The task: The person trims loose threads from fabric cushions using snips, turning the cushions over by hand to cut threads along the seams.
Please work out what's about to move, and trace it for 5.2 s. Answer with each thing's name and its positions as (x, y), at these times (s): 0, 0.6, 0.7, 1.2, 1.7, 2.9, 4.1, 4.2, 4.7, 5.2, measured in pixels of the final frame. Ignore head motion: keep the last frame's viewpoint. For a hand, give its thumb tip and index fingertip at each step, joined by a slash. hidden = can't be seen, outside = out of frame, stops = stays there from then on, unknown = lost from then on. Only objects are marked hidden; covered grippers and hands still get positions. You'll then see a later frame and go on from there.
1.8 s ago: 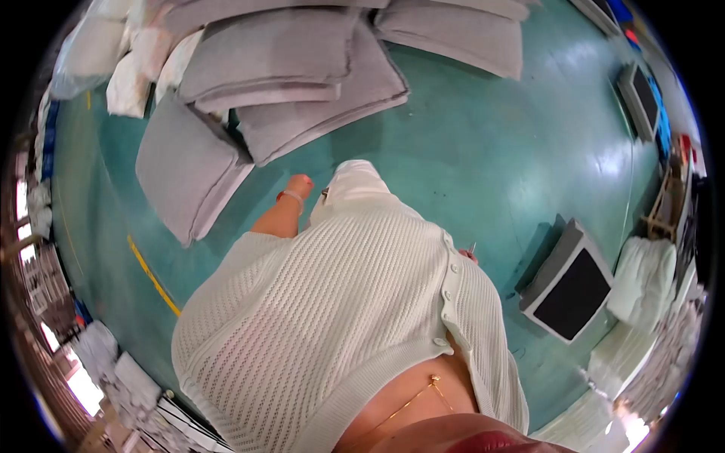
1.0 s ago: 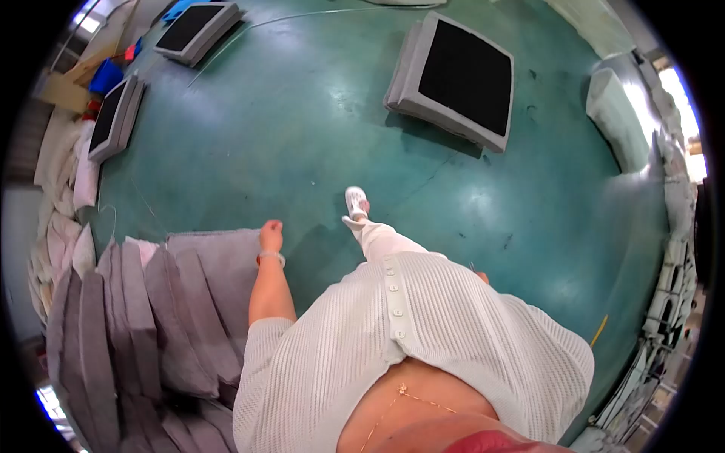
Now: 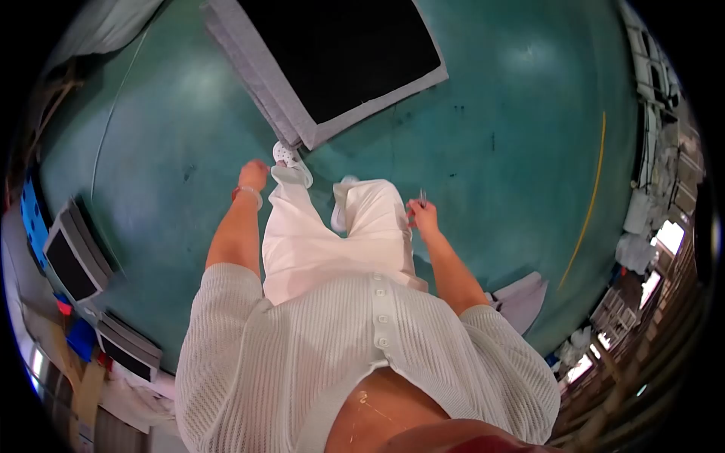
small black thread snips: (423, 198) (446, 126) (454, 123) (426, 94) (410, 94) (412, 98) (410, 105) (411, 105) (404, 100) (413, 117)
left hand: (266, 168)/(263, 169) (420, 86)/(418, 81) (420, 87)/(419, 83) (410, 90)/(408, 90) (404, 93)/(403, 94) (402, 94)/(399, 95) (397, 91)/(396, 90) (396, 92)/(395, 90) (396, 94)/(395, 92) (390, 127)/(387, 127)
right hand: (411, 201)/(409, 205) (446, 121)/(436, 125) (456, 119)/(445, 121) (428, 89)/(421, 95) (412, 90)/(407, 97) (412, 93)/(408, 100) (411, 101)/(408, 108) (411, 101)/(408, 108) (406, 96)/(401, 101) (414, 112)/(410, 118)

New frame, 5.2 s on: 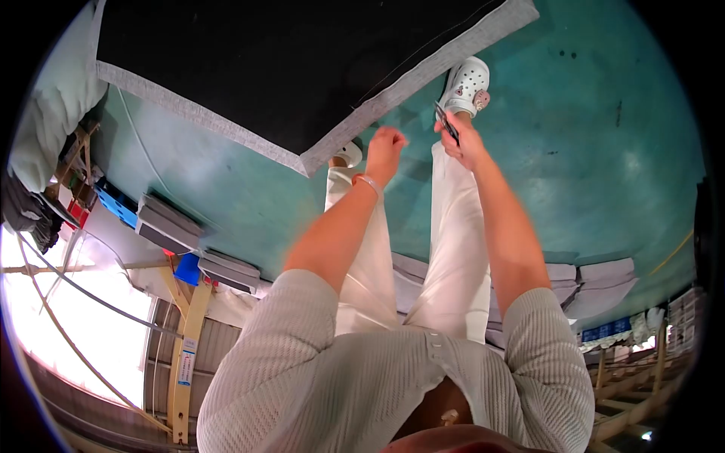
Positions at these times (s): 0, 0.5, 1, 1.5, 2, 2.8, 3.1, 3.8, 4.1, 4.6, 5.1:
gray cushion with black underside: (289, 51) (289, 51) outside outside outside outside outside outside outside (160, 39) (74, 199)
small black thread snips: (447, 123) (467, 137) outside outside outside outside outside (539, 6) (541, 18) (526, 64) (220, 303)
left hand: (405, 142)/(401, 141) (394, 104)/(388, 104) (383, 92)/(367, 85) outside outside outside outside (423, 142)/(420, 136) (410, 144)/(412, 135) (320, 175)/(319, 172) (234, 292)/(203, 283)
right hand: (450, 111)/(439, 129) (466, 128)/(459, 143) outside outside outside outside outside outside/(526, 5) (526, 9)/(530, 19) (500, 53)/(509, 68) (210, 295)/(226, 299)

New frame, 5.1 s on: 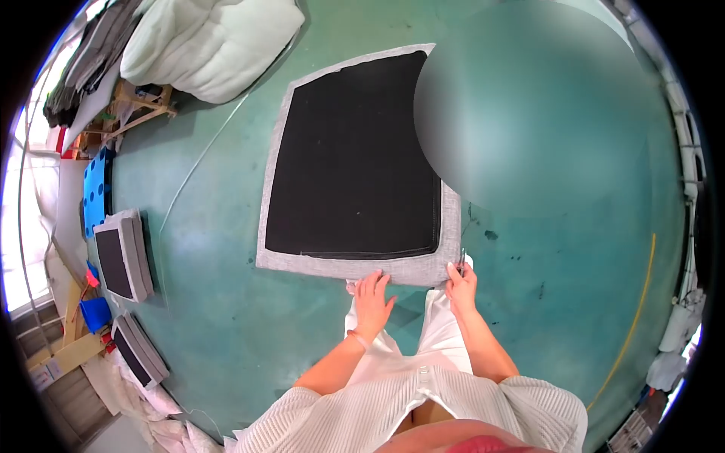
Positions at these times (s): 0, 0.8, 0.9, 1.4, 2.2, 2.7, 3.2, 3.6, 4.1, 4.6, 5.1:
gray cushion with black underside: (360, 164) (235, 238) (245, 242) (260, 150) (242, 51) (245, 38) (259, 33) (285, 28) (248, 36) (204, 96) (189, 148)
small black thread snips: (462, 263) (399, 161) (388, 144) (321, 62) outside outside outside outside outside (281, 77) (230, 89)
left hand: (393, 298)/(388, 279) (323, 278)/(280, 243) (320, 277)/(278, 241) (305, 118)/(265, 88) outside outside outside (374, 36)/(380, 15) outside (127, 115)/(123, 115) (144, 232)/(144, 234)
right hand: (451, 263)/(455, 268) (318, 223)/(327, 230) (317, 221)/(326, 228) (304, 91)/(306, 66) outside outside outside outside outside (285, 65)/(284, 74) (217, 89)/(230, 92)

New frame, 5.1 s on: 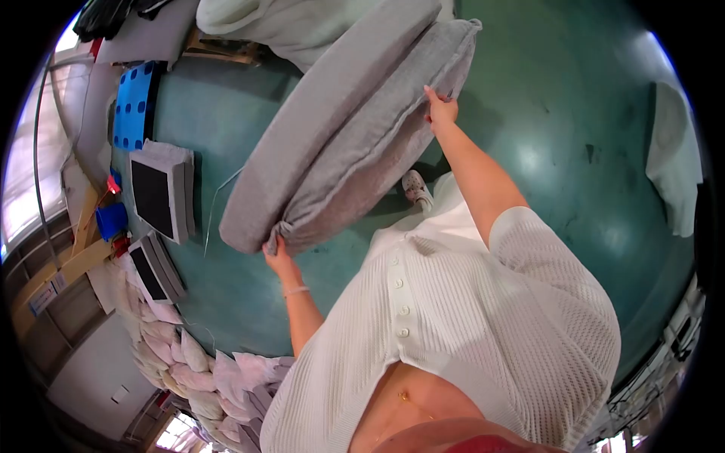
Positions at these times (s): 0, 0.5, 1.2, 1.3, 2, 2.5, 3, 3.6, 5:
gray cushion with black underside: (351, 130) (346, 153) (356, 101) (357, 103) (338, 164) (298, 282) (292, 334) (280, 334) (285, 373)
small black thread snips: (443, 99) (407, 115) (413, 121) (413, 122) (415, 112) (343, 172) (259, 251) (247, 253) (296, 377)
left hand: (280, 235)/(276, 234) (312, 267)/(309, 270) (426, 47)/(413, 35) (422, 50)/(414, 40) (315, 226)/(311, 222) (286, 366)/(280, 361) (285, 400)/(283, 397) (291, 387)/(294, 389) (298, 379)/(299, 377)
right hand: (428, 88)/(438, 97) (389, 129)/(395, 125) (399, 130)/(405, 129) (403, 131)/(407, 129) (403, 117)/(410, 129) (332, 177)/(340, 180) (255, 257)/(259, 256) (240, 256)/(246, 256) (290, 378)/(303, 378)

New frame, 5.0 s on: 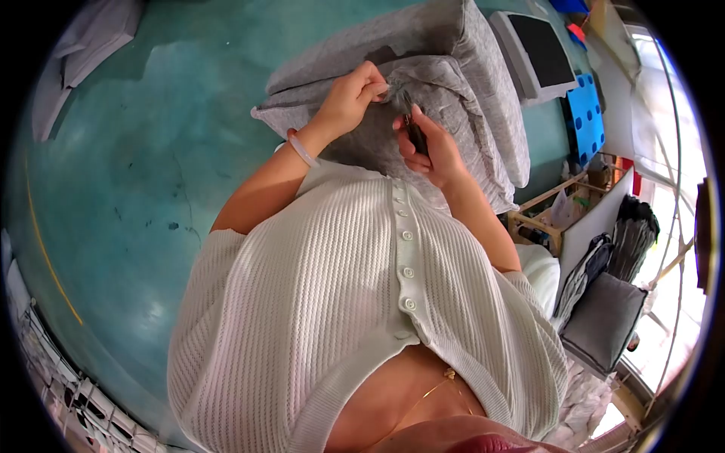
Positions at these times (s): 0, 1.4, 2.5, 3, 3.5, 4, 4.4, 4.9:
gray cushion with black underside: (425, 96) (422, 92) (372, 103) (367, 101) (367, 103) (465, 119) (429, 134) (438, 134)
small black thread snips: (412, 122) (408, 118) hidden hidden hidden (405, 95) (483, 191) (509, 176)
left hand: (384, 84)/(380, 86) (382, 91)/(378, 93) (193, 194)/(195, 196) (156, 180)/(146, 188) (170, 120)/(170, 119) (402, 50)/(401, 43) (330, 73)/(326, 48) (329, 82)/(306, 55)
right hand: (419, 108)/(398, 128) (412, 104)/(400, 125) (479, 76)/(473, 86) (484, 77)/(476, 85) (481, 79)/(465, 80) (391, 94)/(401, 90) (478, 185)/(472, 184) (500, 174)/(504, 174)

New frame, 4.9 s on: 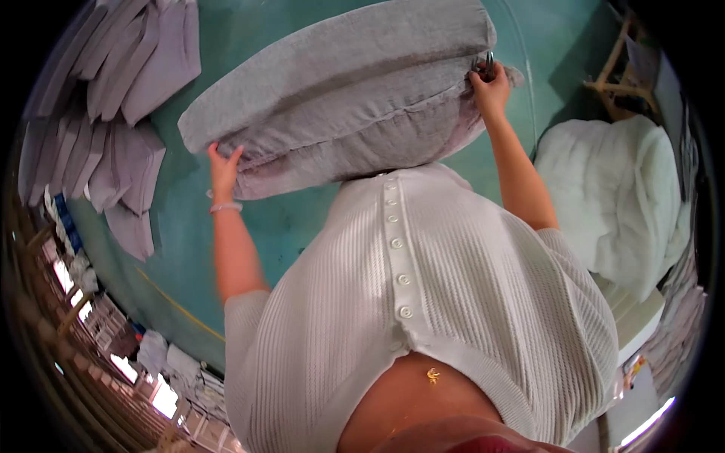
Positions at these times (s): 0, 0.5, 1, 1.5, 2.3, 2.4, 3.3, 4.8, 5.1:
gray cushion with black underside: (351, 100) (360, 116) (345, 116) (332, 117) (316, 122) (311, 125) (286, 142) (242, 155) (244, 154)
small black thread snips: (488, 67) (502, 94) (426, 104) (382, 108) (387, 117) (393, 119) (448, 136) (221, 172) (220, 181)
left hand: (240, 147)/(218, 142) (367, 121)/(361, 114) (377, 104)/(372, 105) (357, 115)/(350, 118) (217, 186)/(220, 188) (189, 224)/(191, 226) (202, 162)/(201, 164) (213, 178)/(210, 182) (208, 182)/(207, 184)
right hand: (472, 73)/(481, 68) (489, 94)/(491, 91) (422, 109)/(429, 103) (373, 99)/(380, 118) (377, 105)/(383, 125) (385, 106)/(388, 127) (452, 115)/(434, 127) (216, 166)/(219, 178) (214, 178)/(222, 187)

